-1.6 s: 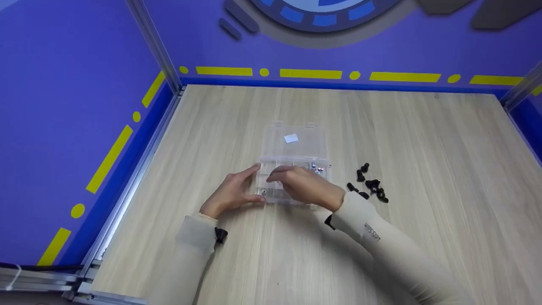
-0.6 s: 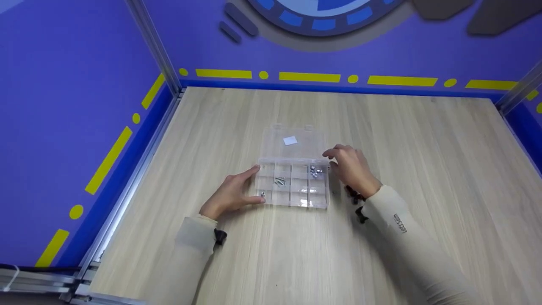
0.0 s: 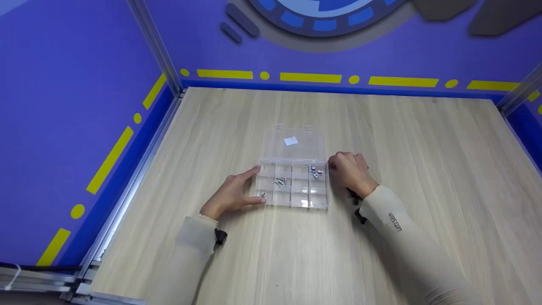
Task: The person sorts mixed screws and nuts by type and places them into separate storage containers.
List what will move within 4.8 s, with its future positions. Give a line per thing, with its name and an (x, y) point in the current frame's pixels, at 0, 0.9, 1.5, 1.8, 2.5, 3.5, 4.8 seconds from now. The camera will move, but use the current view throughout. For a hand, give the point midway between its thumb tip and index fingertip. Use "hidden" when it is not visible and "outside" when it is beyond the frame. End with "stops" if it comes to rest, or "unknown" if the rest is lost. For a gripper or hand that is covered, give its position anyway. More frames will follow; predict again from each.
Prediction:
small silver nut: (330, 166) (330, 167) (332, 165) (326, 164) hidden (265, 193) (267, 197)
right hand: (335, 170) (334, 170) (338, 167) (329, 166) (292, 183) (274, 198) (277, 203)

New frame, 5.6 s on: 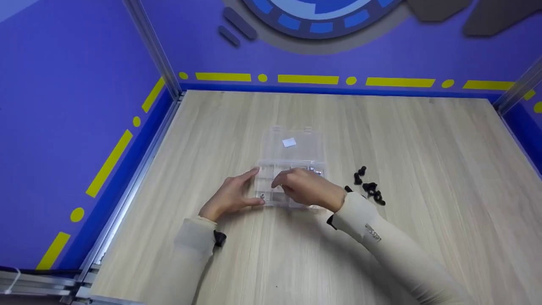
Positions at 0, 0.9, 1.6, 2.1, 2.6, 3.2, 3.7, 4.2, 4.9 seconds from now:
small silver nut: (332, 194) (332, 194) (332, 193) (331, 193) (334, 192) (313, 180) (276, 186) (263, 196) (264, 198)
right hand: (283, 190) (324, 176) (335, 195) (336, 197) (340, 197) (317, 186) (288, 189) (273, 198) (274, 203)

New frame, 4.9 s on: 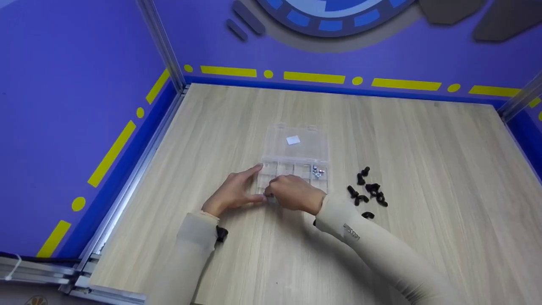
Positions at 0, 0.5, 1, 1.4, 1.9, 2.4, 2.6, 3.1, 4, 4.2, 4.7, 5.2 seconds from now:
right hand: (277, 200) (277, 198) (279, 199) (282, 189) (318, 166) (359, 171) (364, 174) (367, 178) stops

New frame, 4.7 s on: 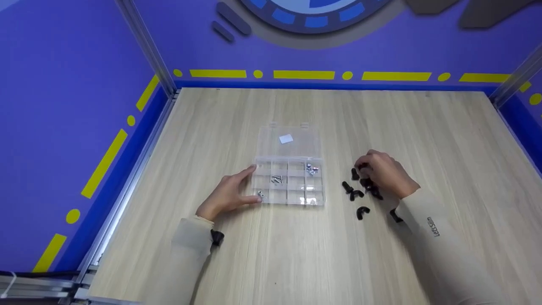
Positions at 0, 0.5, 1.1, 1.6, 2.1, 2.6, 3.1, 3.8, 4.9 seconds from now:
black bolt: (362, 166) (365, 165) (359, 156) (342, 147) (314, 156) (300, 168) (299, 177) (297, 181) (296, 182)
right hand: (361, 172) (362, 173) (361, 160) (339, 151) (314, 162) (299, 174) (299, 182) (299, 185) (299, 179)

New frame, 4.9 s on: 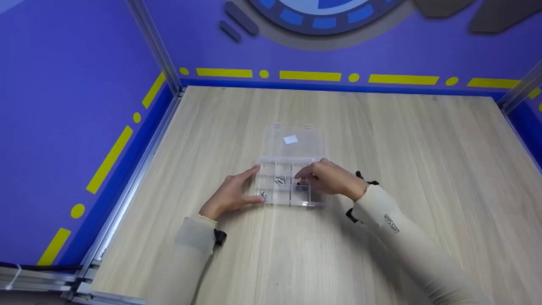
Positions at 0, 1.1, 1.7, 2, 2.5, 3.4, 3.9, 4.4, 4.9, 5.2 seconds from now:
black bolt: (359, 175) (359, 175) (360, 177) (360, 178) (360, 178) (352, 163) (340, 163) (332, 163) (326, 167) (321, 166)
right hand: (304, 181) (354, 173) (360, 181) (362, 180) (362, 182) (349, 167) (339, 167) (332, 166) (327, 172) (321, 172)

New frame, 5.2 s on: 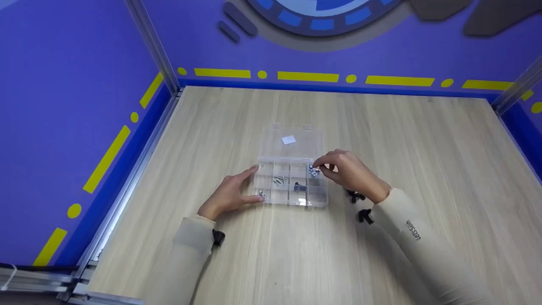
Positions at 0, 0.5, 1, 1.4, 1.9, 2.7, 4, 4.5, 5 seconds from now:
black bolt: (319, 165) (308, 159) (310, 176) (300, 178) stops
right hand: (319, 172) (312, 173) (306, 181) (300, 181) (299, 185) (302, 185) (348, 176) (368, 186) (370, 189)

